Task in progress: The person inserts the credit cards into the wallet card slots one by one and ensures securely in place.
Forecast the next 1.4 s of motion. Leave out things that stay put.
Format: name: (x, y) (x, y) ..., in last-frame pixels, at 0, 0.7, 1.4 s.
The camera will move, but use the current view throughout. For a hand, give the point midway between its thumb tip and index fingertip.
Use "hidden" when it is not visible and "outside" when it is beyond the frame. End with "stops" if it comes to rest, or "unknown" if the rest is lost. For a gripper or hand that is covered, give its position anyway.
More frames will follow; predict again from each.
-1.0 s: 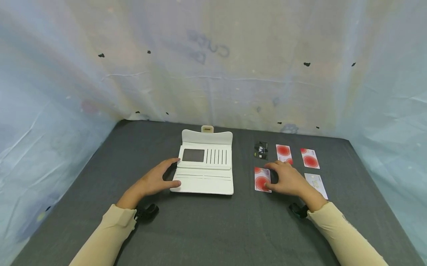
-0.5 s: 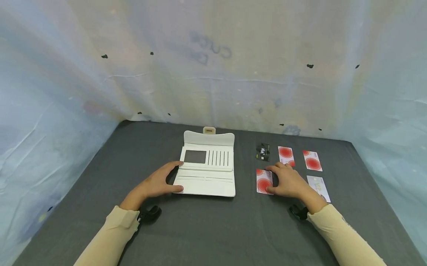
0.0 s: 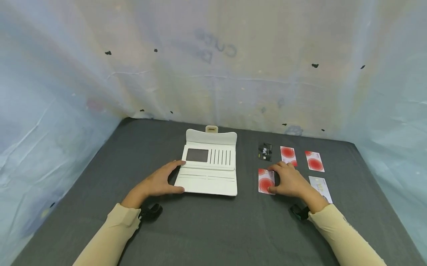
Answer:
red and pink card: (266, 181) (266, 179) (259, 176)

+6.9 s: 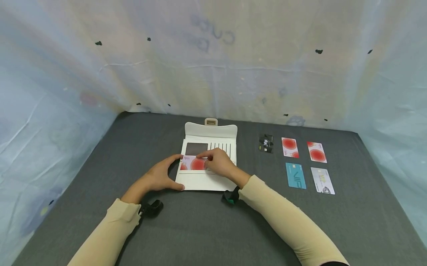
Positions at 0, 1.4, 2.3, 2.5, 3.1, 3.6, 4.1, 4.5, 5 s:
right hand: (199, 162) (199, 166) (199, 168) (200, 168) (199, 169) (199, 169) (199, 169) (199, 167) (212, 155)

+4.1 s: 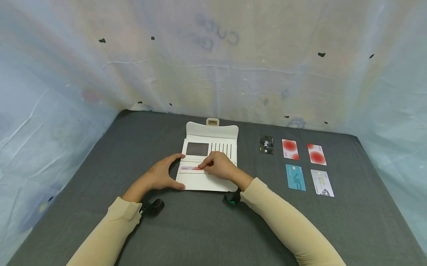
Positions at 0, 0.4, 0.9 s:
right hand: (199, 168) (200, 166) (213, 155)

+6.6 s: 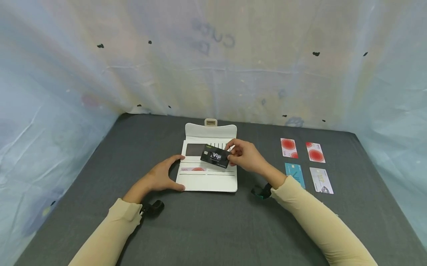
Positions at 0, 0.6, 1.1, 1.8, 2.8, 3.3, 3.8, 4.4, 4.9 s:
black VIP card: (216, 157) (201, 159) (199, 160) (198, 161) (196, 162) stops
right hand: (224, 156) (209, 161) (206, 163) (204, 164) stops

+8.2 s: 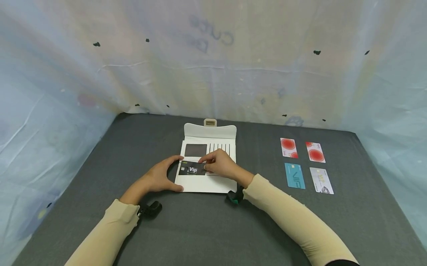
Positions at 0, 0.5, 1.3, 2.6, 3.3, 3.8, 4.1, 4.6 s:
right hand: (199, 166) (199, 167) (199, 170) (194, 170) (193, 170) (196, 170) (203, 168) (225, 164)

